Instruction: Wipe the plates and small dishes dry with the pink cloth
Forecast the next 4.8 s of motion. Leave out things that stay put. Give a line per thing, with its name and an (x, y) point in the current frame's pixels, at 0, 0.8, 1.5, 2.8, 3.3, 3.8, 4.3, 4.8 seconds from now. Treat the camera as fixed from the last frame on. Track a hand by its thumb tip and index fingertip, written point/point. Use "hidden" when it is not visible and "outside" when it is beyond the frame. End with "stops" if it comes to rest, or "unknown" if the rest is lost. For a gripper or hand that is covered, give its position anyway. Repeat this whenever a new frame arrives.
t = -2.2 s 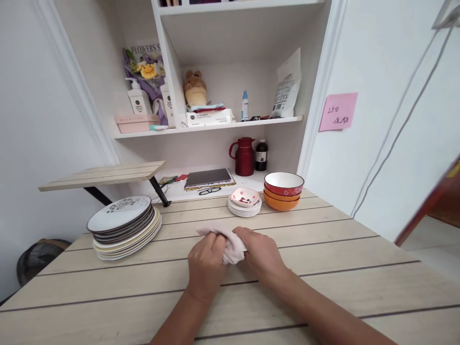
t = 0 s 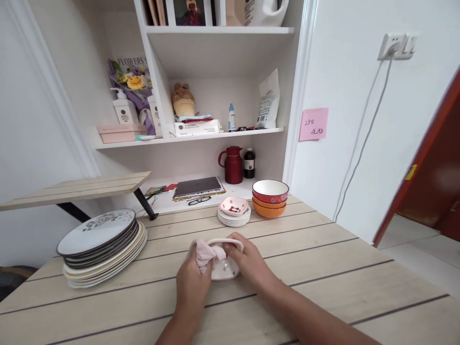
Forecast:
pink cloth: (208, 253) (210, 257) (207, 250) (195, 251) (209, 261) (207, 259) (199, 249) (208, 258)
small white square dish with red pattern: (224, 260) (224, 257) (229, 249) (226, 252) (234, 242) (231, 244) (223, 257) (229, 246)
left hand: (207, 257)/(204, 247) (207, 260)/(206, 254) (219, 253)/(220, 256) (206, 261)/(205, 248) (198, 248)/(189, 271) (205, 258)/(204, 249) (205, 262)/(208, 243) (222, 266)/(220, 246)
right hand: (227, 247)/(227, 250) (234, 255)/(227, 256) (229, 241)/(223, 239) (229, 247)/(226, 240) (237, 241)/(235, 233) (235, 243)/(232, 234) (229, 250)/(225, 246) (231, 241)/(230, 237)

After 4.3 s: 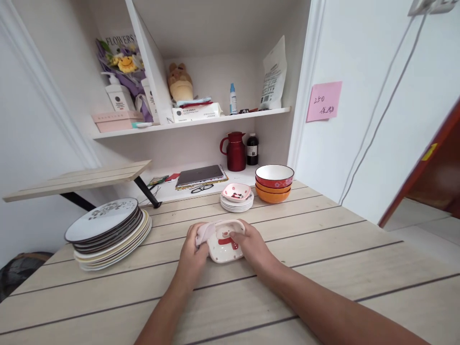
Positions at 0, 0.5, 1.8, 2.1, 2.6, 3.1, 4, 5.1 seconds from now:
pink cloth: (202, 234) (210, 242) (203, 238) (206, 234) (215, 234) (202, 236) (217, 233) (212, 273)
small white square dish with red pattern: (226, 241) (232, 230) (223, 237) (222, 237) (227, 242) (220, 239) (223, 241) (215, 239)
left hand: (208, 245)/(211, 228) (224, 248)/(223, 230) (210, 238)/(210, 235) (207, 238)/(211, 234) (201, 240)/(209, 231) (206, 240)/(207, 234) (203, 243)/(212, 229) (207, 236)/(214, 240)
right hand: (231, 234)/(227, 230) (234, 225)/(233, 222) (228, 233)/(223, 234) (228, 232)/(224, 227) (241, 238)/(227, 227) (228, 237)/(223, 243) (237, 242)/(223, 225) (232, 221)/(218, 242)

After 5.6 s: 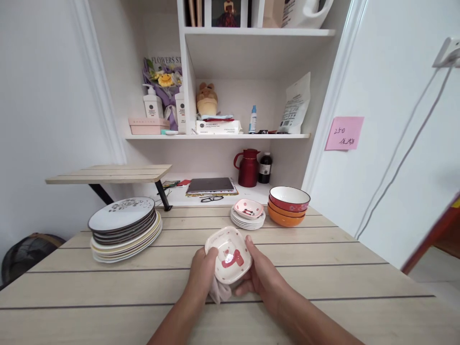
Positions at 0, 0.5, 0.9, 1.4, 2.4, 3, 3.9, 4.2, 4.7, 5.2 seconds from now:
pink cloth: (219, 290) (219, 290) (223, 269) (227, 246) hidden (223, 250) (221, 241) (220, 238) (221, 242) (217, 243)
left hand: (219, 251)/(222, 257) (220, 245)/(225, 252) (209, 249)/(216, 238) (215, 250)/(225, 235) (215, 243)/(220, 240) (222, 251)/(229, 237) (217, 248)/(221, 233) (213, 247)/(218, 232) (222, 251)/(229, 238) (222, 247)/(222, 235)
right hand: (243, 238)/(228, 257) (243, 238)/(228, 255) (242, 252)/(234, 239) (247, 261)/(238, 256) (235, 247)/(232, 242) (248, 266)/(238, 258) (239, 251)/(238, 241) (239, 254)/(235, 243) (240, 256)/(239, 259) (236, 252)/(229, 259)

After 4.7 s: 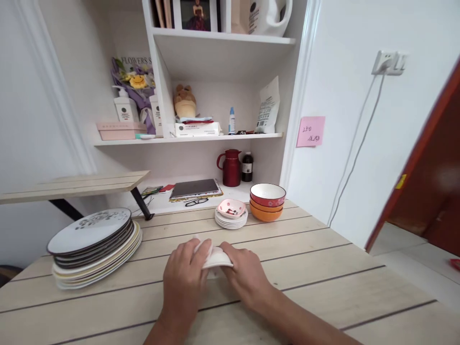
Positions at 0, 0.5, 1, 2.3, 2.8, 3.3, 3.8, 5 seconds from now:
pink cloth: (203, 247) (199, 249) hidden (204, 241) (207, 240) (205, 246) (204, 238) (207, 298)
left hand: (204, 256)/(210, 242) (204, 252)/(204, 239) (203, 252)/(203, 245) (203, 252)/(204, 242) (197, 255)/(201, 240) (200, 255)/(204, 242) (195, 254)/(200, 242) (208, 247)/(210, 255)
right hand: (222, 259)/(222, 262) (217, 255)/(211, 264) (217, 252)/(211, 262) (223, 246)/(217, 248) (224, 247)/(221, 246) (225, 251)/(217, 247) (219, 249)/(217, 244) (222, 248)/(218, 242)

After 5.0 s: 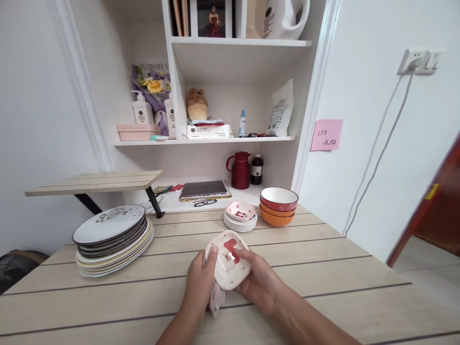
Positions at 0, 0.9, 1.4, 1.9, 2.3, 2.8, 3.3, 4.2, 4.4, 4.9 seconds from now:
pink cloth: (216, 298) (192, 253) (224, 255) (227, 270) (228, 268) (235, 264) (239, 266) (233, 258) (238, 260) (238, 263)
small white square dish with red pattern: (228, 260) (229, 253) (231, 254) (224, 253) (224, 255) (224, 252) (236, 261) (228, 248) (228, 255) (241, 258)
left hand: (218, 248)/(220, 256) (181, 238)/(181, 241) (226, 258)/(229, 247) (237, 288)/(241, 260) (221, 278)/(242, 263) (230, 272)/(243, 257) (238, 287)/(246, 278) (233, 271)/(241, 254) (243, 275)/(246, 256) (236, 276)/(250, 268)
right hand: (232, 249)/(228, 243) (238, 240)/(228, 241) (239, 240)/(228, 241) (237, 242)/(230, 237) (237, 240)/(225, 242) (236, 238)/(227, 239) (238, 236)/(234, 244) (242, 243)/(234, 223) (245, 236)/(234, 230) (248, 228)/(231, 233)

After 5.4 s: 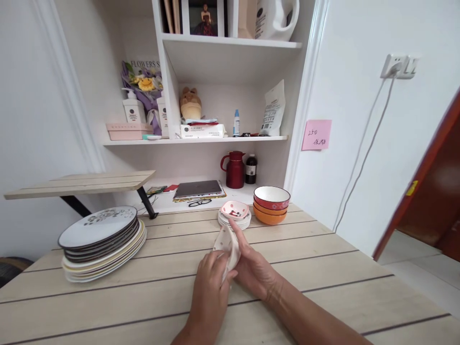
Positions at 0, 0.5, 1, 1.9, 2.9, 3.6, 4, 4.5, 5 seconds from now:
pink cloth: (225, 265) (225, 252) (228, 256) (223, 249) (216, 264) (225, 266) (225, 250) (218, 265) (220, 264)
small white square dish with red pattern: (227, 250) (225, 251) (228, 254) (220, 249) (218, 247) (219, 249) (225, 250) (224, 247) (222, 245)
left hand: (230, 271)/(234, 256) (234, 276)/(235, 257) (235, 273)/(243, 264) (230, 272)/(232, 253) (224, 263)/(227, 255) (232, 279)/(233, 251) (231, 279)/(237, 258) (226, 266)/(231, 255) (223, 266)/(229, 251)
right hand: (240, 241)/(232, 220) (236, 234)/(220, 241) (240, 229)/(220, 251) (236, 236)/(220, 230) (229, 240)/(219, 230) (232, 242)/(227, 227) (239, 230)/(225, 227) (235, 232)/(219, 231) (227, 253)/(226, 224)

